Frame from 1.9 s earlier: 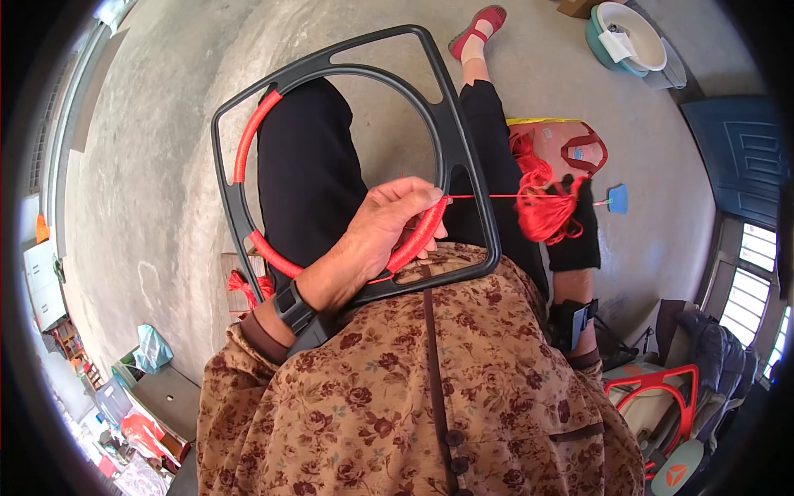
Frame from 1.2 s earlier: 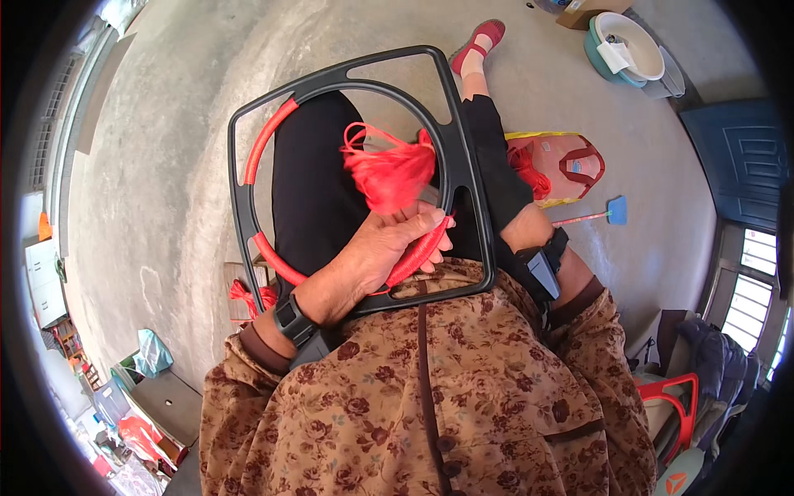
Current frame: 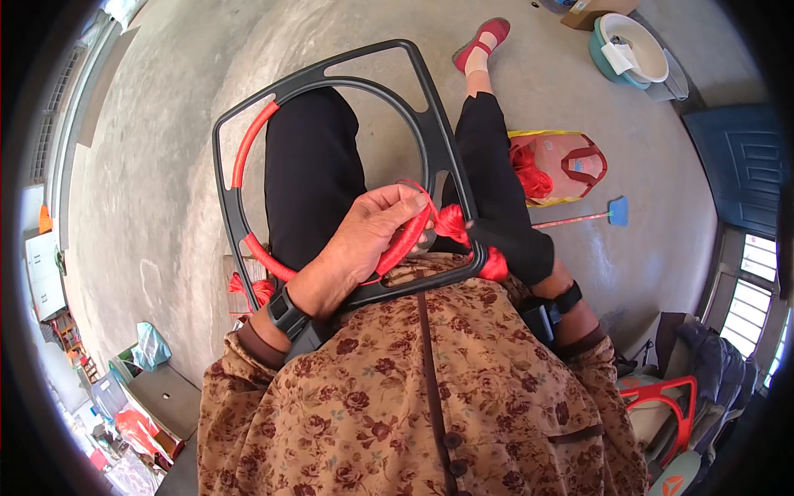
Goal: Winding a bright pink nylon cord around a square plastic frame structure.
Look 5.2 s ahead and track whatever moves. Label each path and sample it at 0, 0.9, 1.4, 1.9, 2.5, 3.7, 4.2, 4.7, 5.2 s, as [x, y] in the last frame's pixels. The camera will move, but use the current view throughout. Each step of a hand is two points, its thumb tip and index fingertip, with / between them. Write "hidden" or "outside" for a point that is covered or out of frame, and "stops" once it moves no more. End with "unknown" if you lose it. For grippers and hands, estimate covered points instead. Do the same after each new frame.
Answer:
bright pink cord bundle: [462, 236] [499, 139] [445, 208] [447, 247] [575, 234] [463, 219] [510, 236] [549, 223] [409, 185]
right hand: [468, 226]/[453, 220] [508, 141]/[517, 127] [467, 145]/[448, 150] [453, 247]/[447, 227] [590, 199]/[572, 196] [460, 190]/[442, 176] [518, 200]/[498, 195] [572, 185]/[557, 181] [440, 151]/[430, 140]

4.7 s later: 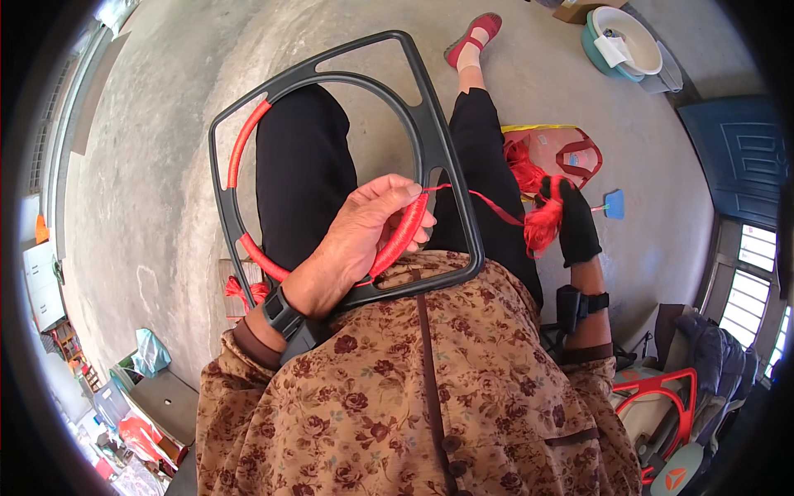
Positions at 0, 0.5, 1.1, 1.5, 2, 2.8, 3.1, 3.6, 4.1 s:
black square plastic frame: [341, 175] [347, 175] [334, 179] [337, 178] [336, 177] [338, 177] [333, 179] [325, 178] [325, 181]
bright pink cord bundle: [545, 218] [402, 184] [448, 222] [477, 244] [527, 211] [421, 202] [427, 200] [422, 248] [502, 232]
left hand: [411, 183]/[417, 195] [418, 195]/[428, 206] [416, 195]/[421, 201] [412, 194]/[417, 204] [412, 187]/[416, 199] [399, 193]/[416, 190] stops
right hand: [567, 179]/[552, 176] [433, 148]/[423, 138] [444, 206]/[440, 186] [487, 193]/[465, 195] [540, 176]/[529, 175] [423, 163]/[419, 148] [435, 195]/[423, 152] [436, 230]/[437, 204] [510, 212]/[491, 201]

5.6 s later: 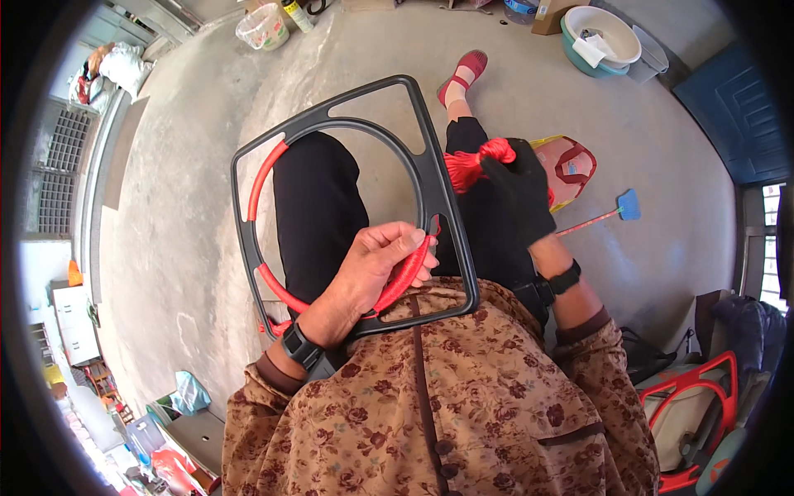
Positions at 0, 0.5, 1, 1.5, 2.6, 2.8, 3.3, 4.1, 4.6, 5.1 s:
black square plastic frame: [350, 213] [355, 210] [346, 195] [360, 182] [371, 186] [366, 187] [363, 187] [355, 186] [361, 190] [351, 193]
bright pink cord bundle: [475, 164] [470, 210] [437, 252] [540, 239] [429, 215] [461, 215] [454, 252] [574, 221] [379, 191] [442, 242]
left hand: [416, 229]/[429, 243] [423, 231]/[435, 239] [411, 207]/[416, 218] [413, 194]/[418, 210] [429, 213]/[435, 213] [422, 214]/[430, 204] [423, 202]/[430, 210] [414, 194]/[422, 205] [424, 209]/[429, 221] [414, 210]/[420, 214]
right hand: [483, 159]/[492, 149] [459, 238]/[442, 212] [441, 251]/[439, 221] [557, 203]/[536, 202] [456, 171]/[443, 169] [451, 189]/[438, 179] [461, 231]/[449, 223] [586, 197]/[573, 191] [439, 158]/[428, 159] [435, 238]/[440, 226]

